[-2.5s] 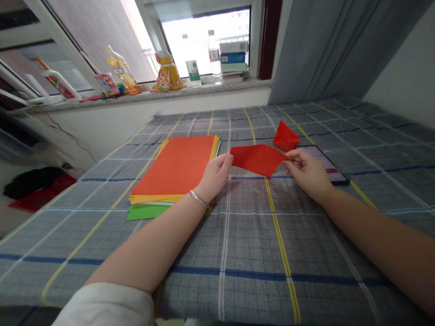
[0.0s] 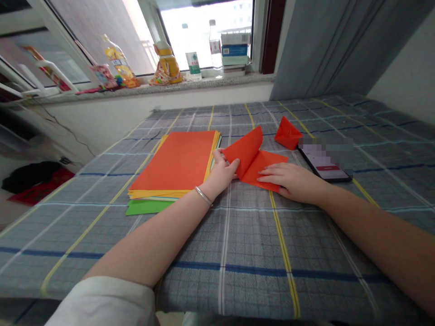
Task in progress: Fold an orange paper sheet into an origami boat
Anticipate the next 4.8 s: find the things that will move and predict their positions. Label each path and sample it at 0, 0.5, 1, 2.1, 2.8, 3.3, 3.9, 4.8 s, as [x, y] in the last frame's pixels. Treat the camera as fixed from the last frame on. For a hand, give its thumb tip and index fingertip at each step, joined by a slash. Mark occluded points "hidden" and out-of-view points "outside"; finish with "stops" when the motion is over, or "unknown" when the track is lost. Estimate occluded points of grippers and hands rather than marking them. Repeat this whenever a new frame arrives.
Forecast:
folded orange paper sheet: [253, 163] [258, 168] stops
left hand: [237, 161]/[228, 152] [243, 173]/[252, 160] [257, 195]/[261, 183] [251, 190]/[251, 193] [252, 194]/[259, 189] [248, 197]/[252, 197] [248, 194]/[254, 192] [258, 207]/[264, 185]
right hand: [276, 186]/[257, 181] [275, 188]/[267, 188] [285, 186]/[278, 188] [279, 176]/[285, 180] stops

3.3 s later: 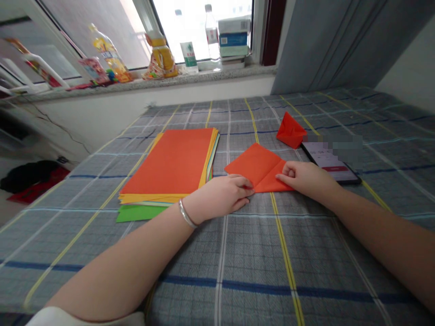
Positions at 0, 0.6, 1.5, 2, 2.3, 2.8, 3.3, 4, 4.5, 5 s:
left hand: [248, 201]/[253, 200] [249, 197]/[255, 194] [259, 212]/[266, 187] [256, 210]/[262, 189] [255, 210]/[260, 191] [243, 197]/[249, 198] [250, 201]/[259, 193] [251, 202]/[254, 196] stops
right hand: [278, 176]/[288, 180] [279, 177]/[289, 181] [279, 175]/[287, 179] [279, 175]/[283, 173] [269, 194]/[264, 194] [270, 193]/[262, 194] [274, 193]/[262, 194] [278, 194]/[265, 196] [289, 193]/[277, 198] [304, 192]/[293, 199]

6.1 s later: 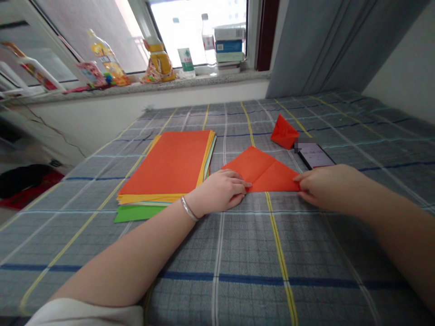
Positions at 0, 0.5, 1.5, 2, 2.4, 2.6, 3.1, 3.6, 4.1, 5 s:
folded orange paper sheet: [258, 170] [258, 168] [255, 164] [253, 163] [254, 164] [253, 164] [249, 163] [248, 164] [252, 164] [253, 162]
left hand: [245, 195]/[248, 195] [256, 192]/[252, 190] [250, 182]/[244, 183] [245, 180]/[241, 182] [245, 181]/[241, 180] [246, 182]/[243, 180] [255, 187]/[250, 186] [255, 187]/[251, 184] [245, 180]/[244, 178] [230, 174]/[231, 171]
right hand: [299, 190]/[302, 194] [267, 190]/[268, 192] [274, 178]/[275, 181] [290, 168]/[288, 169] [282, 171]/[280, 163] [272, 177]/[272, 177] [261, 187]/[259, 186] [260, 188]/[259, 187] [263, 186]/[261, 184] [275, 176]/[272, 176]

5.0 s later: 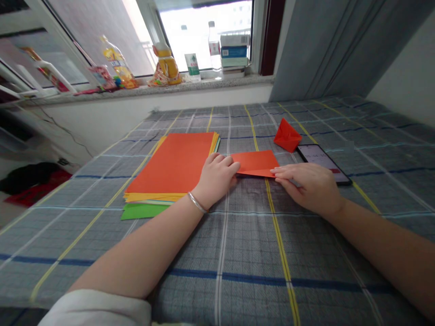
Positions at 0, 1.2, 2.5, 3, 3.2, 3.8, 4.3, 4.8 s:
folded orange paper sheet: [256, 164] [260, 163] [262, 177] [262, 182] [261, 183] [260, 183] [261, 179] [261, 179]
left hand: [233, 175]/[235, 172] [242, 174]/[238, 178] [242, 175]/[238, 160] [253, 196]/[255, 177] [250, 192]/[253, 175] [243, 189]/[252, 175] [251, 197]/[260, 180] [254, 204]/[259, 180]
right hand: [279, 178]/[275, 177] [290, 166]/[288, 149] [284, 166]/[277, 161] [284, 174]/[278, 175] [288, 182]/[268, 180] [282, 199]/[264, 196] [274, 187]/[278, 192] [269, 182]/[280, 186]

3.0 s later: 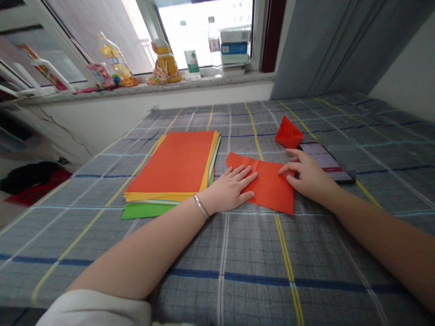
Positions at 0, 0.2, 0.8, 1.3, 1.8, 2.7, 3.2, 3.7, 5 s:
left hand: [254, 195]/[256, 176] [252, 191]/[254, 174] [244, 188]/[253, 174] [252, 196]/[261, 179] [256, 203]/[260, 178] [251, 193]/[257, 178] [254, 201]/[257, 178] [255, 200]/[257, 179] [257, 197]/[261, 179]
right hand: [286, 173]/[279, 174] [290, 181]/[269, 179] [284, 198]/[266, 195] [276, 186]/[280, 191] [271, 181]/[281, 185] [271, 180]/[282, 185] [271, 181]/[281, 184] [271, 179]/[280, 183] [271, 178]/[277, 182]

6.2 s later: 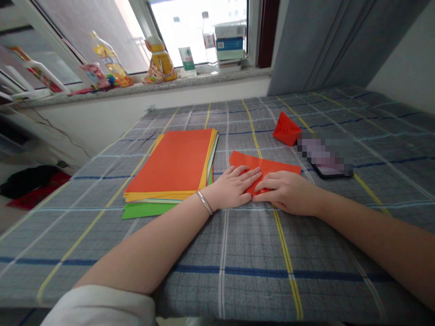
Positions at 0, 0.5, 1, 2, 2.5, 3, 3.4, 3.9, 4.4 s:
folded orange paper sheet: [261, 175] [261, 175] [262, 174] [262, 173] [261, 173] [261, 173] [261, 173] [260, 166] [264, 164]
left hand: [253, 195]/[260, 177] [251, 197]/[261, 174] [255, 194]/[261, 175] [256, 197]/[263, 175] [256, 197]/[265, 177] [255, 196]/[264, 178] [253, 194]/[259, 173] [260, 188]/[253, 183] [263, 184]/[255, 184]
right hand: [265, 199]/[254, 203] [268, 199]/[255, 202] [272, 197]/[262, 201] [281, 195]/[275, 200] [290, 189]/[289, 194] [299, 182]/[306, 192] [275, 188]/[271, 186] [268, 180]/[271, 184] [267, 181]/[265, 182]

